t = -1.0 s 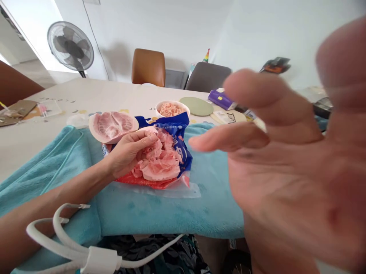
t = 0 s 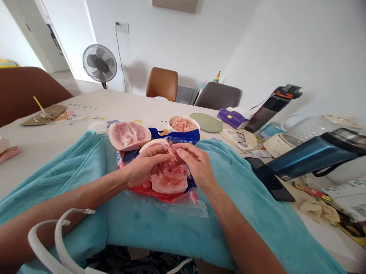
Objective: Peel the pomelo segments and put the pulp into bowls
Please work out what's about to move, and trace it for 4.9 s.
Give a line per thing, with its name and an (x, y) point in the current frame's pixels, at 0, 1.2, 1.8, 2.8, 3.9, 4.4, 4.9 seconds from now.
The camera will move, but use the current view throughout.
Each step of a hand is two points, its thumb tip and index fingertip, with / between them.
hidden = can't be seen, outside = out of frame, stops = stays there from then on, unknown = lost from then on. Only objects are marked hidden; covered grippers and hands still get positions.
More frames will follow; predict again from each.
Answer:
pink pomelo segment piece: (172, 153) (171, 157) (173, 155) (175, 157) (175, 158) (174, 160) (183, 157)
left hand: (174, 155)/(173, 155) (176, 157)/(171, 159) (174, 153)/(170, 157) (175, 158)/(171, 159) (174, 157)/(173, 157) (175, 163)/(170, 162) (167, 125)/(163, 128)
right hand: (177, 149)/(173, 147) (173, 157)/(172, 157) (177, 154)/(179, 156) (177, 158)/(181, 158) (179, 158)/(177, 161) (180, 159)/(179, 162) (184, 155)/(183, 157)

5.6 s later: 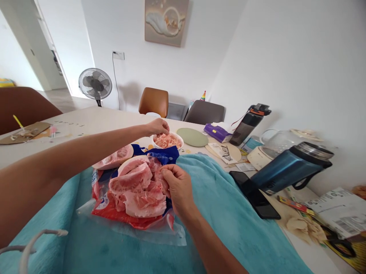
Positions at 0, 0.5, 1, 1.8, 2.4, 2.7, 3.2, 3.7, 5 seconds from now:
pink pomelo segment piece: (163, 174) (166, 172) (164, 180) (155, 173) (156, 171) (155, 172) (157, 175) (154, 174) (152, 172)
left hand: (170, 137)/(168, 132) (165, 132)/(163, 134) (157, 175)/(158, 174) (152, 167)/(155, 167) (155, 168)/(157, 169) (155, 171)/(158, 170) (158, 178)/(157, 175) (154, 173)/(155, 172) (153, 166)/(152, 170)
right hand: (161, 170)/(161, 173) (166, 162)/(162, 168) (173, 159)/(160, 163) (166, 159)/(157, 167) (156, 170)/(155, 173) (156, 170)/(156, 176) (158, 176)/(159, 178) (159, 171)/(160, 174) (154, 174)/(155, 176)

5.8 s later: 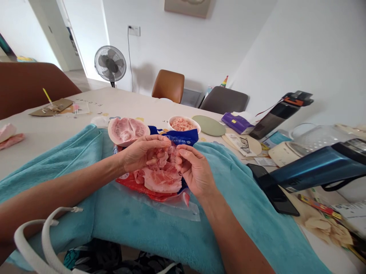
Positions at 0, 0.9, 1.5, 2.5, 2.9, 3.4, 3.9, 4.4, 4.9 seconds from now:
pink pomelo segment piece: (172, 151) (170, 152) (167, 157) (165, 152) (163, 150) (159, 145) (150, 133) (158, 139) (163, 150)
left hand: (168, 144)/(169, 144) (173, 151)/(166, 155) (165, 158)/(165, 161) (165, 154)/(164, 158) (163, 151)/(164, 154) (164, 143)/(163, 152) (153, 126)/(157, 132) (161, 141)/(164, 139) (168, 149)/(166, 154)
right hand: (179, 150)/(179, 147) (173, 154)/(170, 153) (178, 152)/(175, 153) (190, 112)/(186, 113) (195, 106)/(190, 105) (161, 149)/(154, 142) (173, 144)/(176, 155) (177, 148)/(172, 145) (167, 155)/(158, 146)

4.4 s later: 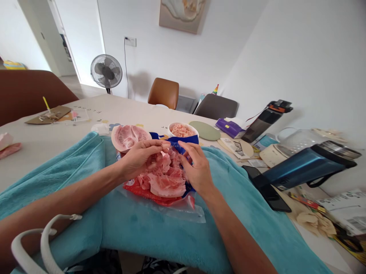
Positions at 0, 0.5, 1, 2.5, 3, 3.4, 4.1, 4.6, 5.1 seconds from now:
pink pomelo segment piece: (164, 145) (169, 156) (171, 159) (168, 161) (170, 158) (171, 157) (173, 158) (178, 156) (181, 156)
left hand: (167, 147)/(170, 146) (174, 155)/(171, 160) (169, 163)/(177, 159) (169, 164)/(174, 159) (171, 160)/(179, 161) (175, 158)/(177, 164) (176, 158)/(173, 161) (173, 160)/(176, 161) (167, 151)/(177, 158)
right hand: (181, 153)/(176, 151) (173, 161)/(164, 153) (204, 136)/(200, 137) (203, 117)/(203, 109) (174, 161)/(166, 159) (174, 155)/(168, 158) (174, 159)/(173, 161) (181, 155)/(180, 159) (184, 153)/(183, 158)

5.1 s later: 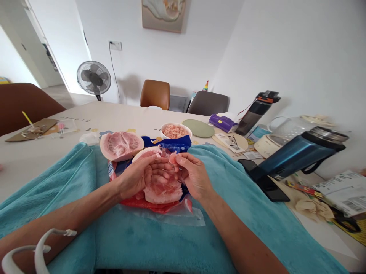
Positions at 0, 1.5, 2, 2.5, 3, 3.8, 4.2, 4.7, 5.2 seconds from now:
pink pomelo segment piece: (173, 159) (193, 149) (187, 152) (184, 155) (182, 156) (179, 162) stops
right hand: (176, 156)/(175, 161) (197, 148)/(194, 152) (191, 150)/(189, 154) (186, 157)/(184, 156) (186, 154)/(182, 151) (179, 160)/(179, 165) (179, 162)/(178, 167) (184, 162)/(180, 169) (180, 159)/(179, 164)

